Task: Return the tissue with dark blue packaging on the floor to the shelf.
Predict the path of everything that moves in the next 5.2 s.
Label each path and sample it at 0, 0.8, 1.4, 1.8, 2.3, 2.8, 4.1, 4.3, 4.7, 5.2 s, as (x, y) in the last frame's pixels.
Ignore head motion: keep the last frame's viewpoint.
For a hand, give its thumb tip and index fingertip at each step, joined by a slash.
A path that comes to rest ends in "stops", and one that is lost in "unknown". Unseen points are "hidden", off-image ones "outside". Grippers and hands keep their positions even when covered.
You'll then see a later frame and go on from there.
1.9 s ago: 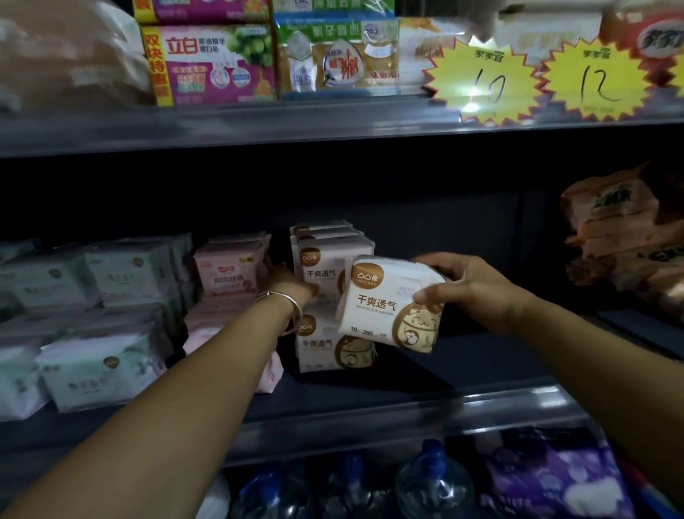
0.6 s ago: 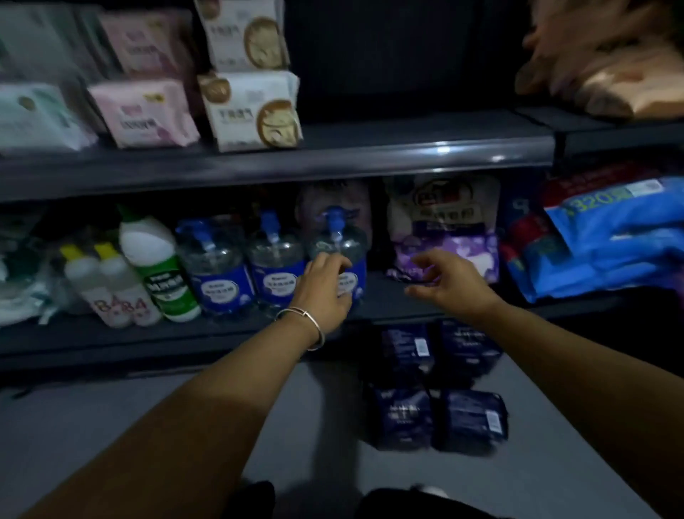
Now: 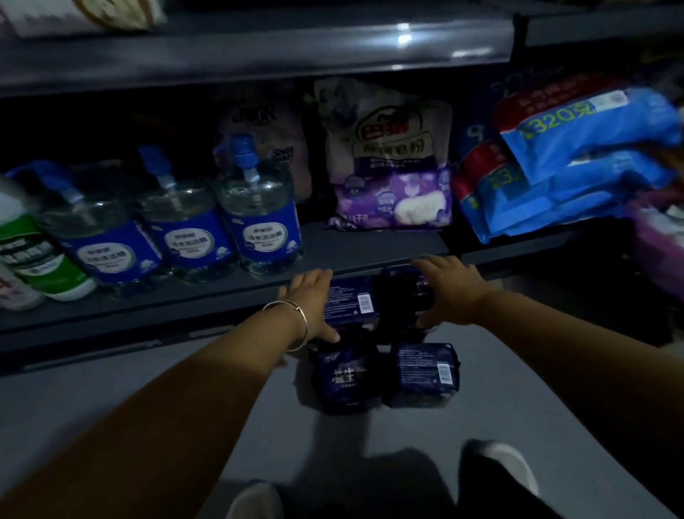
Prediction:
dark blue tissue pack: (406, 294) (417, 280) (438, 153) outside outside outside outside stops
dark blue tissue pack: (349, 303) (354, 298) (337, 196) outside outside outside outside outside outside outside
left hand: (340, 337)/(329, 265) (337, 329)/(337, 275) (305, 198)/(308, 157) outside outside outside outside outside outside outside
right hand: (415, 323)/(411, 254) (435, 301)/(417, 257) (443, 148)/(421, 104) outside outside outside outside outside outside outside

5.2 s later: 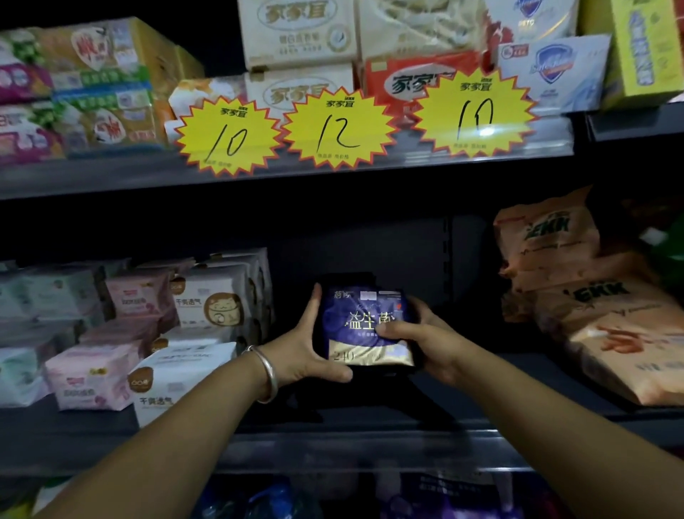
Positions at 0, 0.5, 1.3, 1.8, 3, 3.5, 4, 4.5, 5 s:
dark blue tissue pack: (367, 326) (349, 333) (346, 303) stops
dark blue tissue pack: outside outside outside outside outside outside outside (315, 397) (344, 355)
dark blue tissue pack: outside outside outside outside outside outside outside (424, 361) (415, 310)
left hand: (354, 380)/(321, 282) (307, 356)/(296, 333) (300, 364)/(319, 350) outside outside outside outside/(329, 518) (311, 378)/(325, 315) (338, 341)/(351, 297)
right hand: (374, 334)/(382, 300) (351, 338)/(360, 292) (358, 359)/(347, 331) outside outside outside outside/(464, 453) (424, 337)/(437, 283) (421, 298)/(436, 272)

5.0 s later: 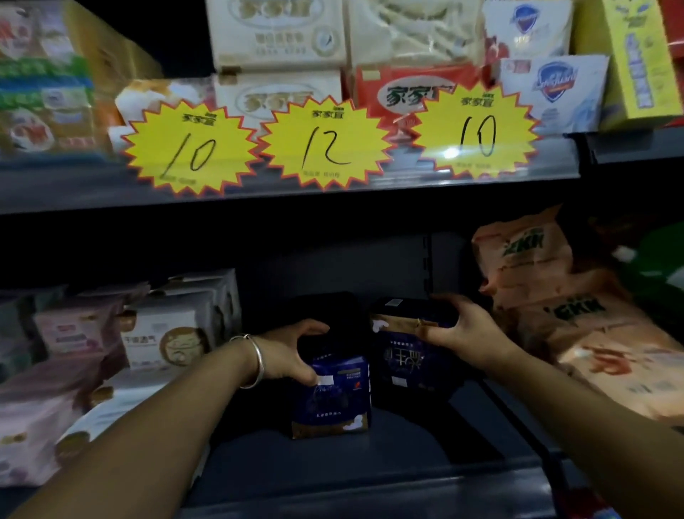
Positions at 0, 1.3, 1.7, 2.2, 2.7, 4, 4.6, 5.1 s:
dark blue tissue pack: (411, 345) (392, 365) (368, 293) (330, 269) (326, 280) hidden hidden hidden
left hand: (323, 378)/(334, 325) (374, 391)/(367, 300) (328, 290)/(304, 261) (273, 318)/(278, 315) (284, 316)/(292, 307) outside outside outside
right hand: (413, 326)/(425, 296) (412, 366)/(429, 287) (372, 293)/(380, 269) (341, 270)/(350, 255) (330, 287)/(339, 274) outside outside outside

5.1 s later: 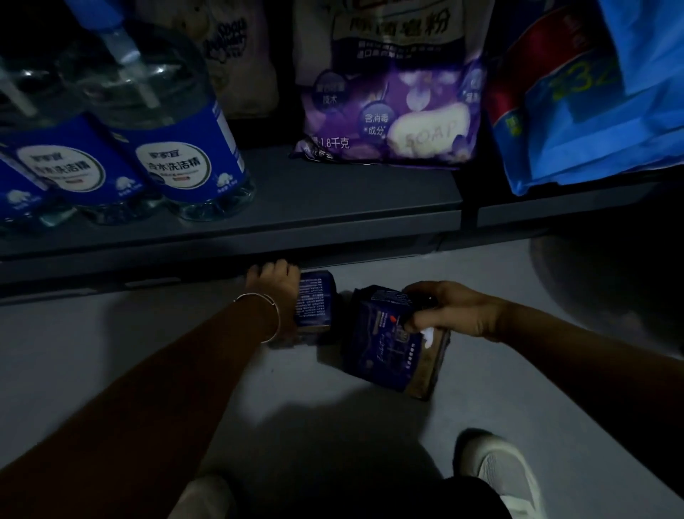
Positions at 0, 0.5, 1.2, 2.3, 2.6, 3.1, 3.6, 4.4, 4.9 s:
dark blue tissue pack: (310, 305) (242, 314) hidden hidden hidden hidden hidden hidden hidden
dark blue tissue pack: (395, 340) (456, 321) hidden hidden hidden hidden hidden hidden hidden
left hand: (305, 330)/(297, 267) (250, 298)/(243, 251) unknown
right hand: (397, 329)/(394, 293) (449, 247)/(421, 245) unknown

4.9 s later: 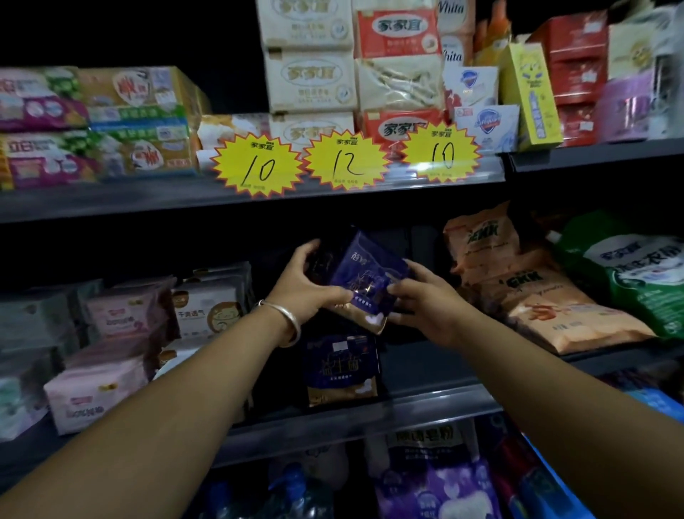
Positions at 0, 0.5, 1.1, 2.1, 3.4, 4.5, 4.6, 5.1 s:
dark blue tissue pack: (366, 280) (364, 273) (349, 265) (343, 268) (328, 277) stops
left hand: (353, 288)/(322, 240) (354, 305)/(361, 239) (328, 279)/(322, 255) (324, 272)/(307, 222) (319, 301)/(300, 322) (343, 377)/(338, 337) (343, 379)/(337, 337) (331, 345)/(320, 312)
right hand: (385, 290)/(383, 265) (386, 226)/(368, 265) (361, 272)/(359, 252) (343, 271)/(348, 245) (332, 311)/(335, 299) (335, 324)/(344, 325) (326, 329)/(337, 323) (329, 352)/(332, 312)

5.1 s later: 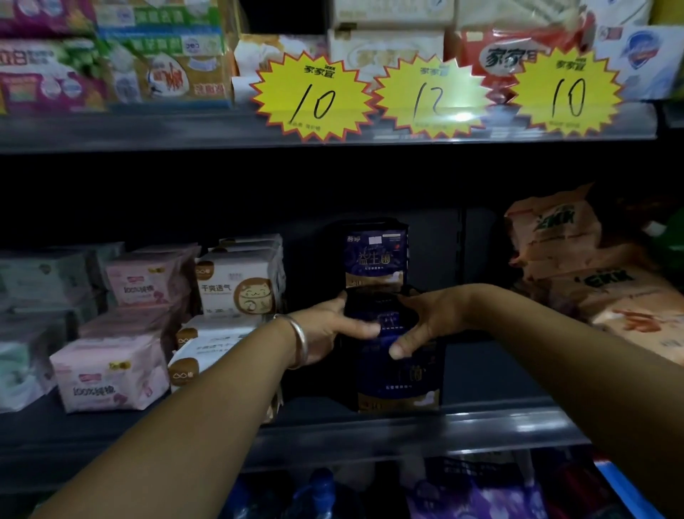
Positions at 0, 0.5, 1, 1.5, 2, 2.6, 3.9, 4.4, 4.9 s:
white tissue pack with brown cartoon: (214, 364) (214, 364) (214, 364) (211, 386) (204, 384) (211, 386) stops
left hand: (381, 342)/(365, 299) (369, 270)/(349, 255) (297, 309)/(316, 295) (163, 347)/(180, 341) (183, 343)/(205, 343) (177, 320)/(193, 320) (146, 282)/(158, 271) (50, 333)/(78, 329) (61, 339)/(84, 335)
right hand: (381, 351)/(378, 299) (385, 272)/(409, 226) (346, 302)/(343, 296) (233, 387)/(252, 336) (203, 385)/(220, 346) (227, 302)/(252, 293) (231, 259)/(235, 249) (96, 372)/(131, 333) (84, 381)/(123, 342)

